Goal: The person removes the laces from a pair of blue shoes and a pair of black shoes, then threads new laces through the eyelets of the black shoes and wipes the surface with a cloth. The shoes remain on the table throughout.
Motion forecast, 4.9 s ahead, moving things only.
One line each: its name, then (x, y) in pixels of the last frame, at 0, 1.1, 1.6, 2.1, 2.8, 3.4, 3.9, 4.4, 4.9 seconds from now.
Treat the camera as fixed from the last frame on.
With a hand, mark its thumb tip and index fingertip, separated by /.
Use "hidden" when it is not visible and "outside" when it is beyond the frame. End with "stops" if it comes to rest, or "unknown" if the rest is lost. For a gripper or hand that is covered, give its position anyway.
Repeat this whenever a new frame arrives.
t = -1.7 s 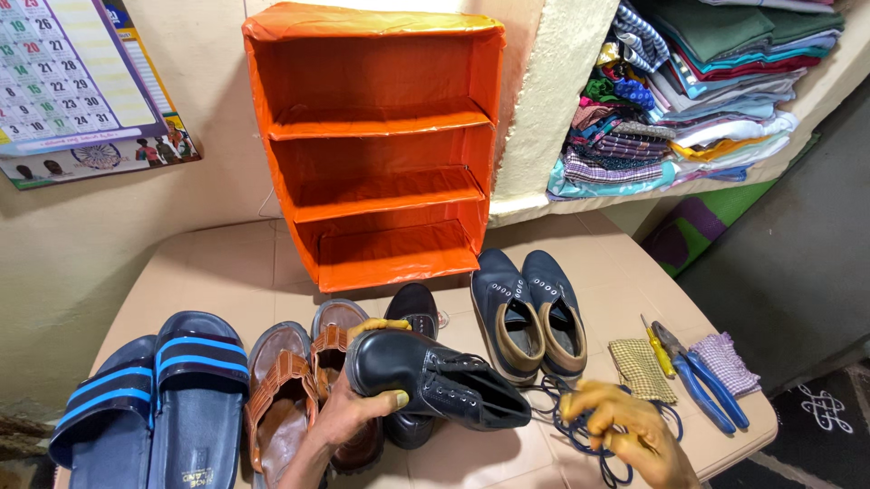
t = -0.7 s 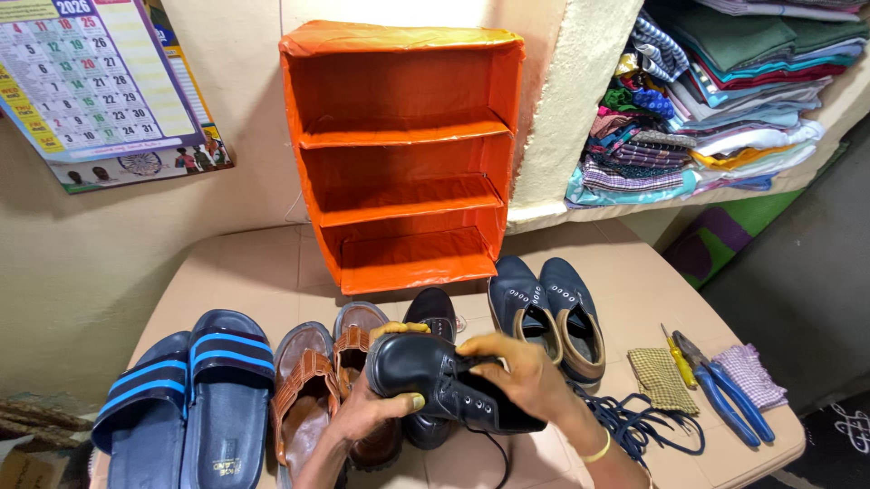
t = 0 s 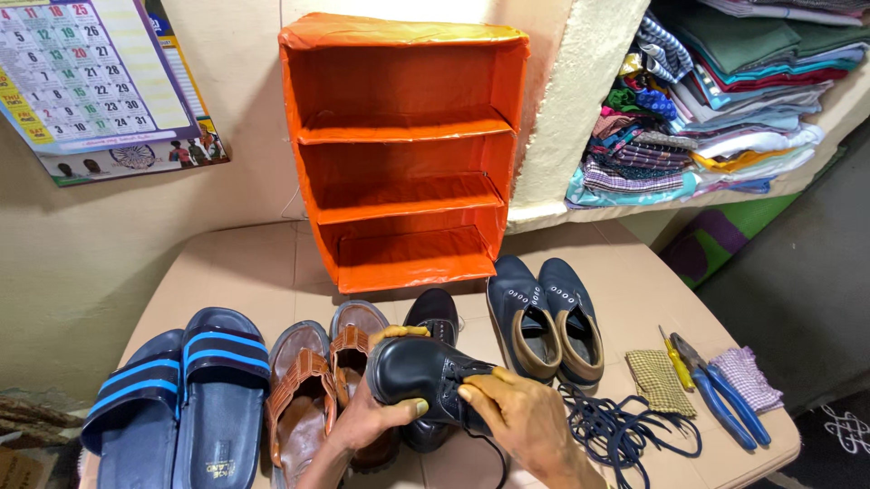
black shoelace: (469, 410) (518, 367) (466, 372) (451, 382) (473, 372) (465, 425) (456, 437) (461, 384) (637, 290)
right hand: (465, 391)/(473, 383) (608, 361)/(595, 375) (523, 394)/(514, 363) (471, 375)/(460, 362) (533, 406)/(524, 400) outside (500, 445)/(497, 431) (474, 355)/(474, 346) (737, 223)/(736, 221)

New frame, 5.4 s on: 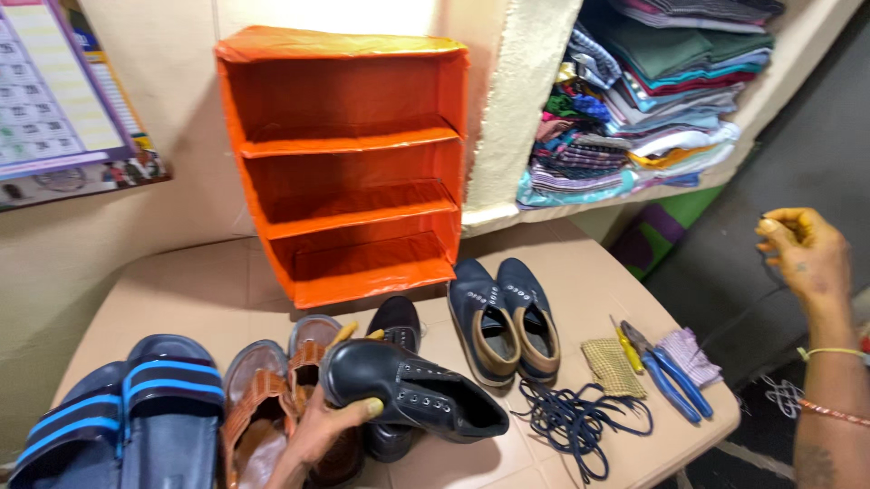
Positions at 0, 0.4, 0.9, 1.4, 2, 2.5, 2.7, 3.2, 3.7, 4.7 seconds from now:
black leather shoe: (412, 391) (433, 400) (463, 383) (462, 367) (464, 373) (464, 373) (464, 373) (464, 373) (464, 373) (423, 362)
black leather shoe: (396, 329) (396, 329) (396, 329) (396, 329) (396, 329) (396, 329) (394, 371) (390, 383) (379, 394) (338, 399)
black shoelace: (618, 268) (655, 255) (674, 310) (679, 336) (592, 420) hidden hidden hidden hidden hidden
yellow checked cloth: (613, 368) (613, 368) (613, 368) (613, 368) (613, 368) (613, 368) (611, 359) (603, 353) (652, 330) (453, 433)
left hand: (376, 407)/(365, 355) (386, 349)/(386, 337) (443, 305)/(428, 300) (446, 303)/(429, 285) (371, 397)/(366, 372) (416, 443)/(409, 395) (421, 451)/(410, 402) (432, 448)/(408, 408) (389, 416)/(384, 383) (400, 473)/(372, 438)
right hand: (769, 223)/(769, 220) (772, 224)/(768, 215) (782, 244)/(773, 242) (782, 294)/(774, 285) (602, 366)/(601, 350) (609, 376)/(608, 353) (610, 374)/(608, 349) (608, 373)/(609, 342) (673, 350)/(668, 324) (463, 442)/(443, 400)

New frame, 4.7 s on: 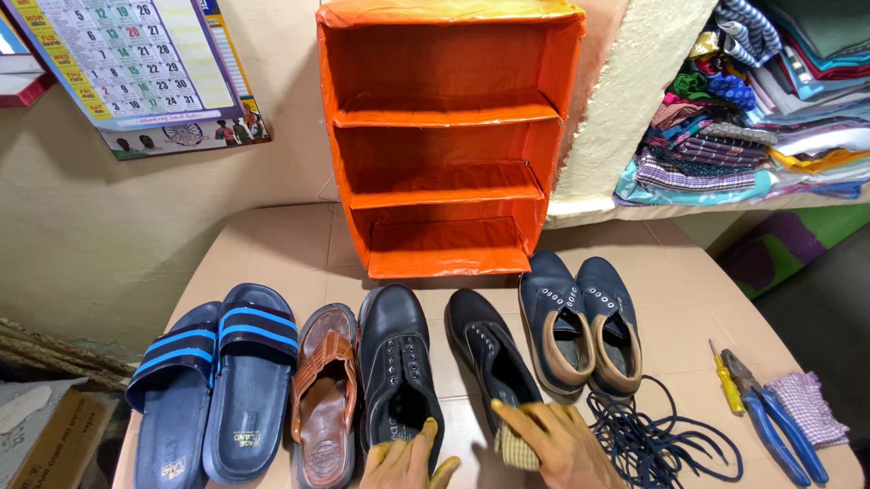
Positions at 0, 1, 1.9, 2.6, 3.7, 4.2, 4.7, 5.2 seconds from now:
black leather shoe: (492, 364) (457, 376) stops
black leather shoe: (398, 378) (392, 421) (407, 382) (389, 385) (386, 402) (371, 389) (361, 404) (363, 399)
yellow checked cloth: (515, 446) (417, 357) (388, 444) (349, 417) (327, 322) (310, 413) (333, 347) (336, 445)
left hand: (450, 463)/(427, 422) (366, 359)/(355, 342) (379, 324)/(420, 331) (371, 325)/(422, 336) (358, 322)/(400, 320) (349, 319)/(409, 335) (344, 322)/(404, 326) (350, 324)/(411, 333)
right hand: (520, 450)/(505, 402) (428, 349)/(429, 318) (408, 456)/(374, 434) (413, 464)/(374, 464) (403, 321)/(371, 302) (402, 415)/(358, 436) (417, 361)/(380, 350) (422, 428)/(394, 438)

